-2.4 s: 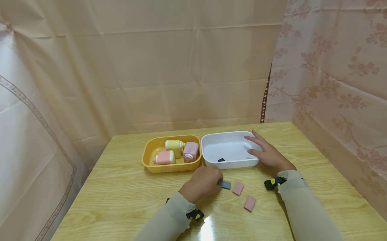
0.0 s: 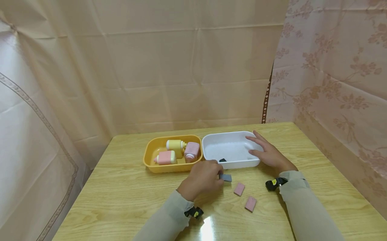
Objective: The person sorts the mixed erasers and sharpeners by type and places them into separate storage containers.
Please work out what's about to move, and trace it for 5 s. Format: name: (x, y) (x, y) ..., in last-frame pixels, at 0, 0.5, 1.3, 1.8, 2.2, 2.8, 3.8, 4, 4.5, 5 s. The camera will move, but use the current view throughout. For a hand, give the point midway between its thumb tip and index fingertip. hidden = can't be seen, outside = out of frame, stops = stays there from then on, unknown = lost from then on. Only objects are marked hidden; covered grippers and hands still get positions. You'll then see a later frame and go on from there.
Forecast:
gray eraser: (226, 177) (225, 174) (225, 167) (224, 158) (221, 148) (221, 149) (222, 151) (222, 152) (218, 157) (218, 157)
left hand: (221, 178) (222, 175) (221, 168) (220, 160) (218, 151) (218, 152) (219, 152) (220, 153) (220, 152) (224, 156)

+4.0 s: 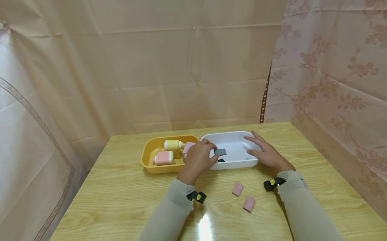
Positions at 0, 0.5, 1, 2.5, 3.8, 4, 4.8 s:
left hand: (218, 153) (219, 152) (223, 156) (237, 173) (238, 189) stops

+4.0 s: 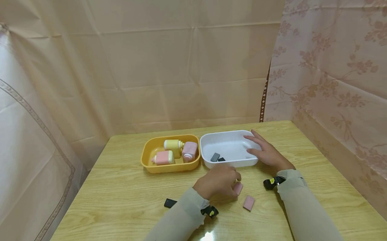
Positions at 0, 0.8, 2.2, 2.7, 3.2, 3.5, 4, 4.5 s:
pink eraser: (238, 188) (238, 189) (237, 185) (236, 181) (230, 170) (225, 162) (219, 154) (216, 153)
left hand: (237, 190) (237, 189) (236, 186) (235, 180) (231, 168) (226, 161) (220, 155) (216, 154)

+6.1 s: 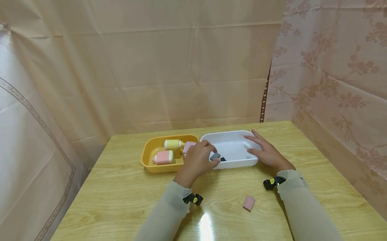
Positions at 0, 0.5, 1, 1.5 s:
left hand: (218, 157) (213, 162) (205, 167) (196, 173)

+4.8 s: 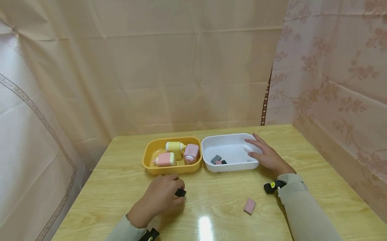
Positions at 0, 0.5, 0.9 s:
black eraser: (180, 192) (187, 183) hidden
left hand: (183, 195) (190, 185) unknown

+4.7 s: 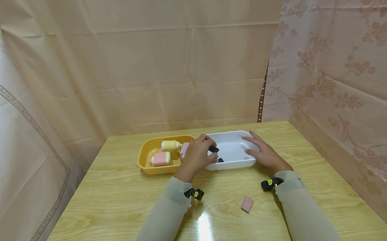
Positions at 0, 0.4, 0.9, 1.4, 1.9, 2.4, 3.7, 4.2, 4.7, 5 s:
black eraser: (213, 149) (208, 158) stops
left hand: (217, 151) (217, 151) (218, 151) (225, 156) (238, 170) (248, 186) (252, 205) stops

